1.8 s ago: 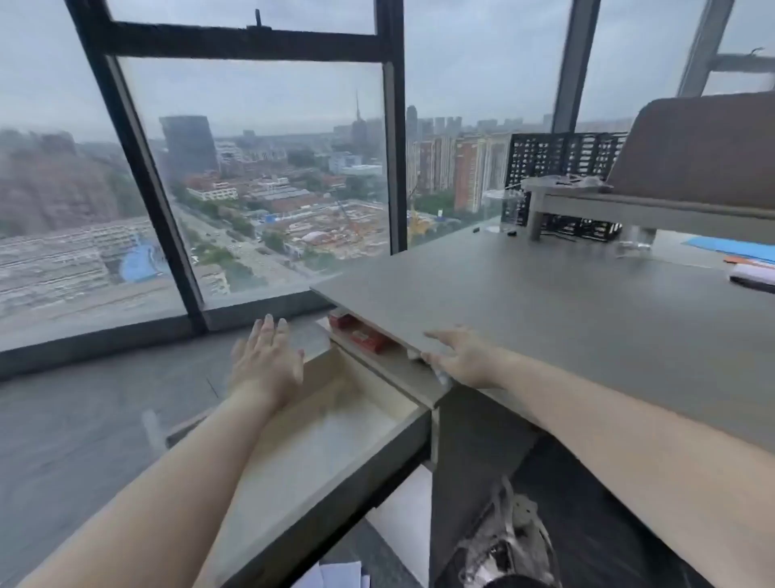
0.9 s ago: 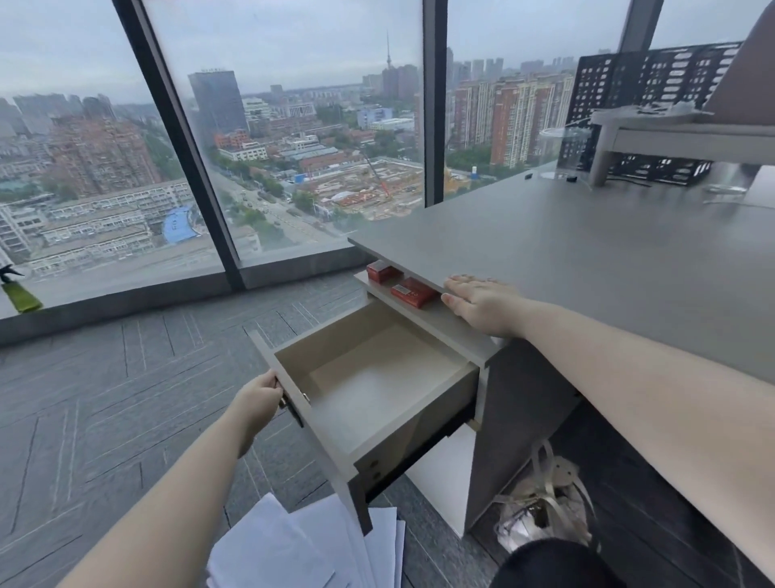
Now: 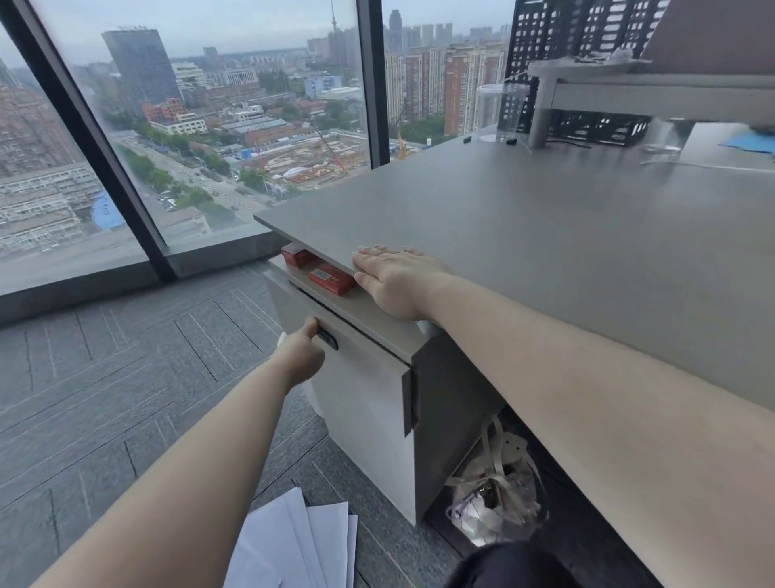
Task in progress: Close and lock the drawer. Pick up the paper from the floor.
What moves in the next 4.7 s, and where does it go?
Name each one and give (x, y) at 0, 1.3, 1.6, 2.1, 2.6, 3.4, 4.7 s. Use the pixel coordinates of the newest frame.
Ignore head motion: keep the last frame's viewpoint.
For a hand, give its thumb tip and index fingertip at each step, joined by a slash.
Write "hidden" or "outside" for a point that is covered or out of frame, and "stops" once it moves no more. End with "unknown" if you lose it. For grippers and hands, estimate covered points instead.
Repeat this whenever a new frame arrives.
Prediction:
stack of white paper sheets: (291, 548) (291, 548) (291, 548) (291, 548) (291, 548) (291, 548) (273, 584)
left hand: (306, 353)/(313, 313) (308, 332)/(311, 333) (308, 336)/(314, 322) (309, 330)/(315, 335) (314, 324)/(306, 329) (201, 577)/(188, 568) outside
right hand: (360, 270)/(354, 249) (359, 271)/(352, 250) (358, 272)/(351, 251) (359, 272)/(351, 250) (359, 277)/(351, 250) (289, 523)/(297, 507) (315, 537)/(329, 534)

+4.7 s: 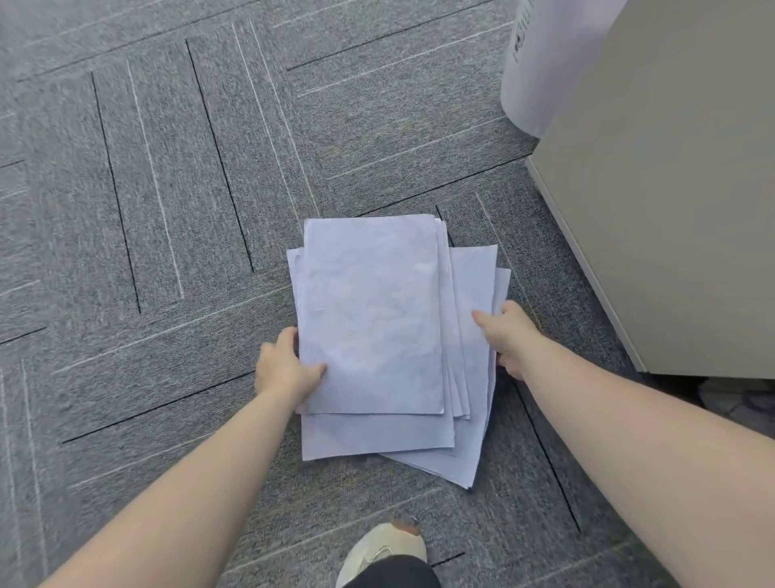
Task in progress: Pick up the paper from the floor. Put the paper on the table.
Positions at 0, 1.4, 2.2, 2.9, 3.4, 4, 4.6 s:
left hand: (325, 362)/(293, 329) (307, 15)/outside unknown
right hand: (467, 309)/(481, 311) outside unknown

